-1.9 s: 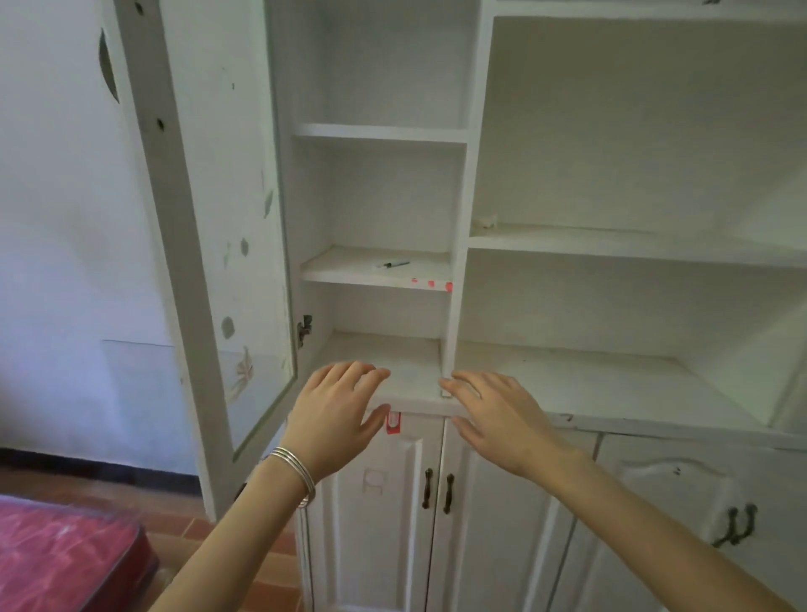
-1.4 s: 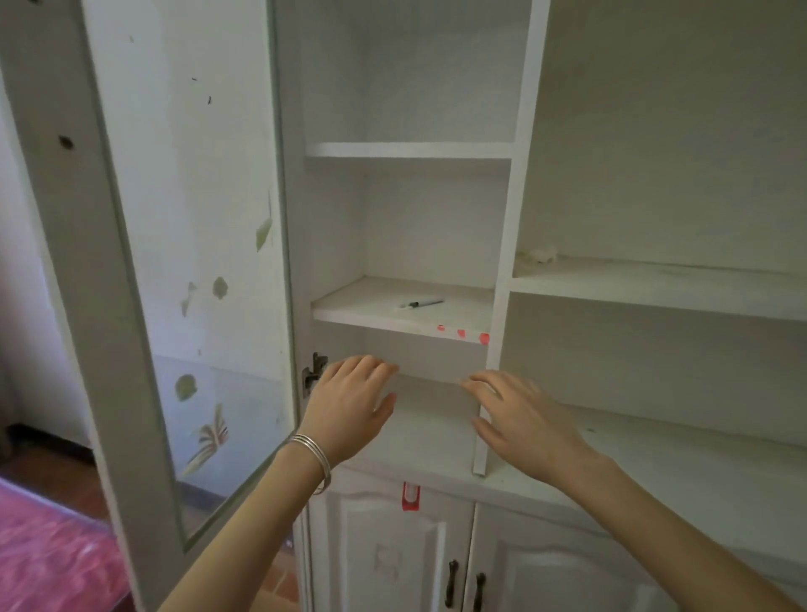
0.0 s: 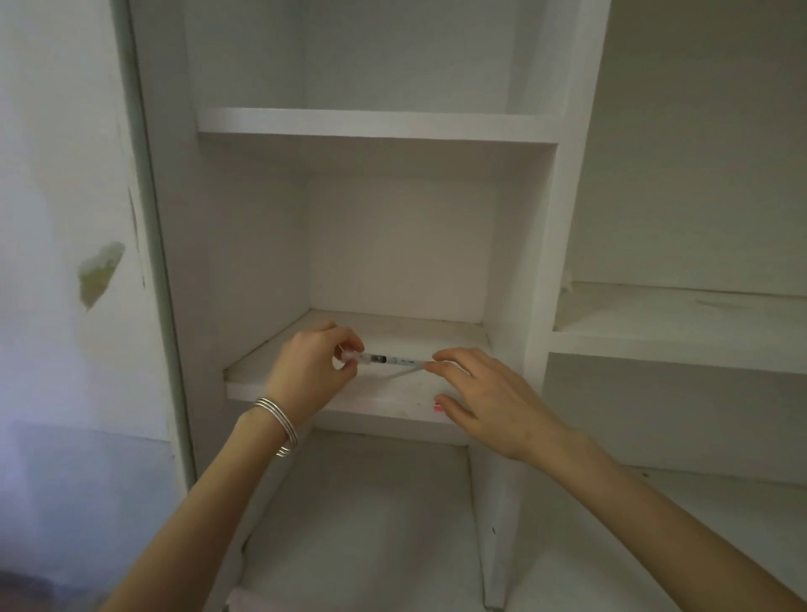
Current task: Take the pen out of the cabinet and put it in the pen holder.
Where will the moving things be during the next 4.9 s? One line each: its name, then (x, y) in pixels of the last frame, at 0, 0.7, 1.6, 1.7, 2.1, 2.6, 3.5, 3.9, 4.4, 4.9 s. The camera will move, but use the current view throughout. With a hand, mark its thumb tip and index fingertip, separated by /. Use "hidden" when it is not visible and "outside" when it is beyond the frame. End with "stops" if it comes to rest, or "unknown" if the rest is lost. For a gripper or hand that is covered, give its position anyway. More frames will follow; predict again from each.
white and black pen: (385, 360) outside hidden hidden hidden hidden hidden hidden hidden hidden
left hand: (349, 360)/(359, 353) outside unknown
right hand: (438, 396)/(429, 370) outside unknown

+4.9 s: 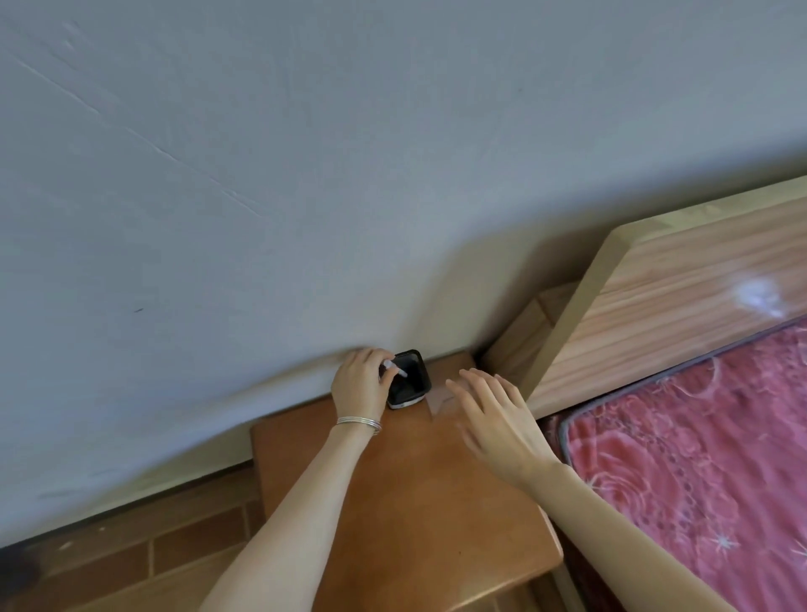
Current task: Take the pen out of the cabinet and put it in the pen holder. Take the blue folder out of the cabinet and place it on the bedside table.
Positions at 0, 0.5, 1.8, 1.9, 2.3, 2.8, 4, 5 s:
left hand: (392, 375)/(389, 366) (378, 401)/(377, 377) unknown

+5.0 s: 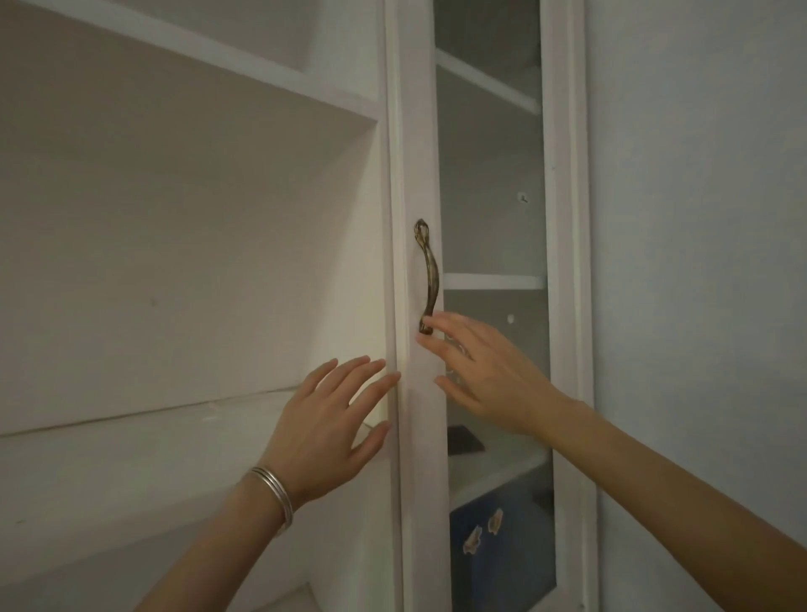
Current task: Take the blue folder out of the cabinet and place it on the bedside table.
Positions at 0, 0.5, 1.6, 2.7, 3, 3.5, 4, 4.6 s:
white-framed glass cabinet door with stickers: (492, 290) (493, 278) (595, 291) (632, 321) (632, 477) stops
left hand: (387, 420)/(389, 379) (362, 383)/(368, 346) (611, 464)/(602, 408) (781, 540)/(735, 487) (779, 580)/(728, 529) outside/(599, 567) (536, 610)/(525, 572) outside/(473, 595)
right hand: (433, 375)/(424, 333) (422, 304)/(423, 285) (701, 306)/(679, 274) outside outside/(794, 448) (696, 552)/(637, 514) (569, 563)/(546, 524) (492, 546)/(468, 541)

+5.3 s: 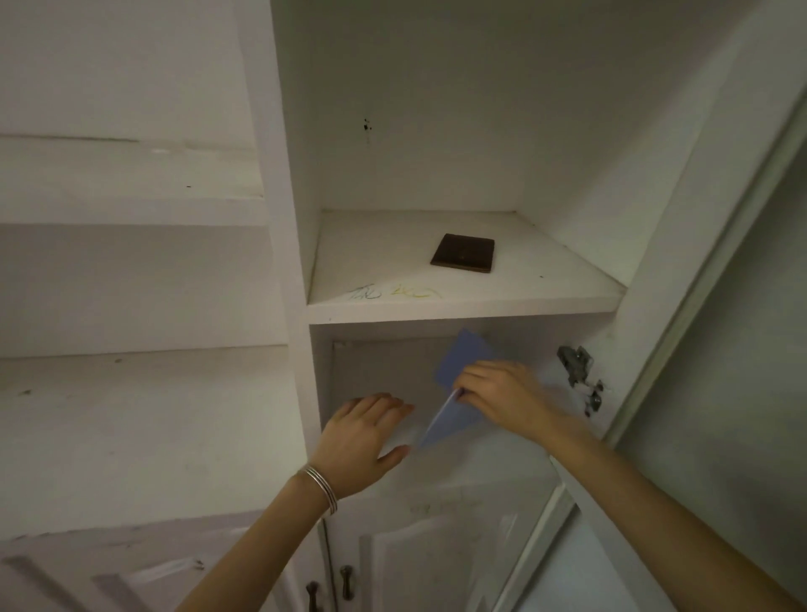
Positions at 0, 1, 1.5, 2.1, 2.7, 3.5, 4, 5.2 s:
blue plastic folder: (456, 397) (374, 537) outside hidden hidden hidden hidden hidden
left hand: (409, 446)/(408, 410) (336, 515)/(338, 490) outside unknown
right hand: (460, 393)/(463, 399) (414, 501)/(411, 479) outside unknown

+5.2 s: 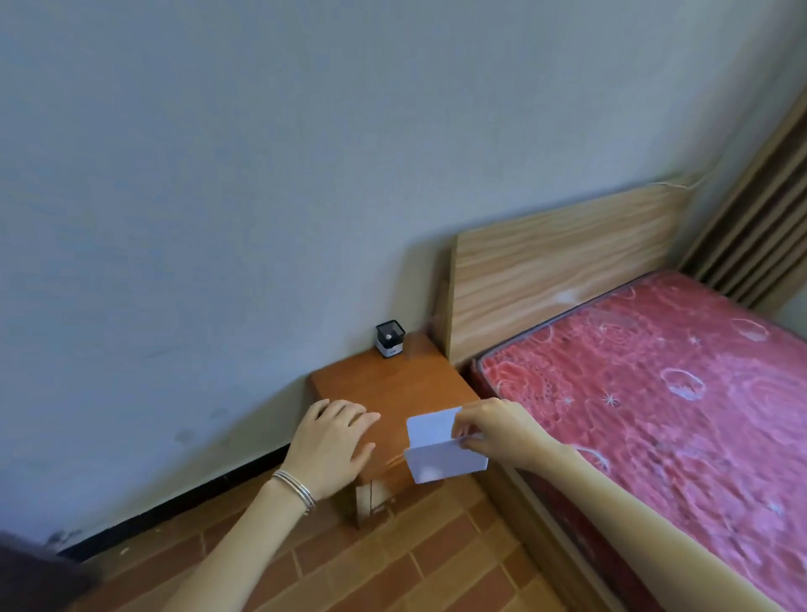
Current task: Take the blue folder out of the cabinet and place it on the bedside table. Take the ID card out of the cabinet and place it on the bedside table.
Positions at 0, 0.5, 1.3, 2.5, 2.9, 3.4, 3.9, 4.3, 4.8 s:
blue plastic folder: (445, 448) (396, 373) (357, 334) (368, 336) (367, 336) (367, 337) (381, 299) hidden hidden
left hand: (370, 445)/(372, 428) (341, 370)/(341, 361) (339, 349)/(335, 349) (353, 356)/(346, 347) (352, 357)/(345, 347) (353, 353)/(346, 344) (375, 286)/(371, 282) (434, 277)/(439, 272) (566, 374)/(600, 370)
right hand: (463, 434)/(456, 433) (406, 355)/(404, 355) (375, 335)/(373, 337) (385, 336)/(383, 337) (388, 340)/(384, 337) (382, 339)/(375, 334) (414, 296)/(405, 277) (463, 294)/(469, 273) (601, 445)/(647, 440)

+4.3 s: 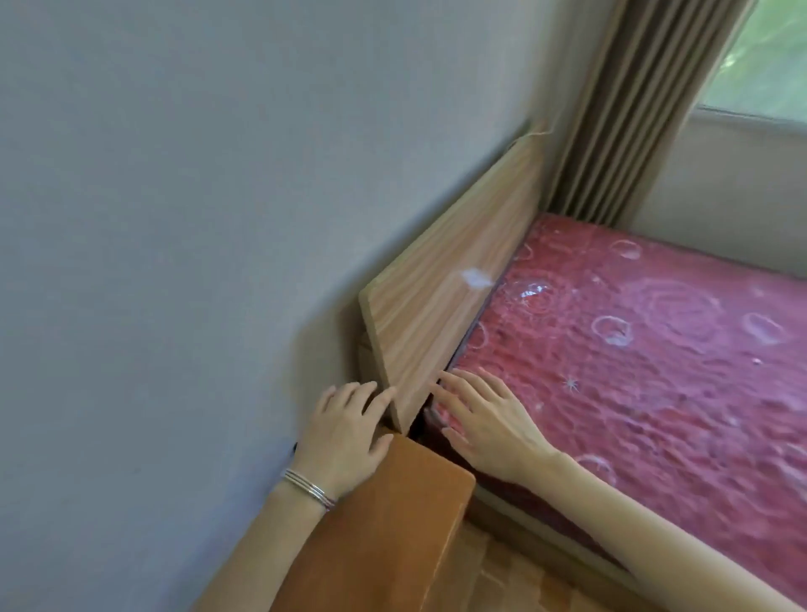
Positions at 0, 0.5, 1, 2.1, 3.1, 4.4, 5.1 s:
left hand: (388, 436)/(384, 403) outside unknown
right hand: (442, 433)/(433, 386) outside unknown

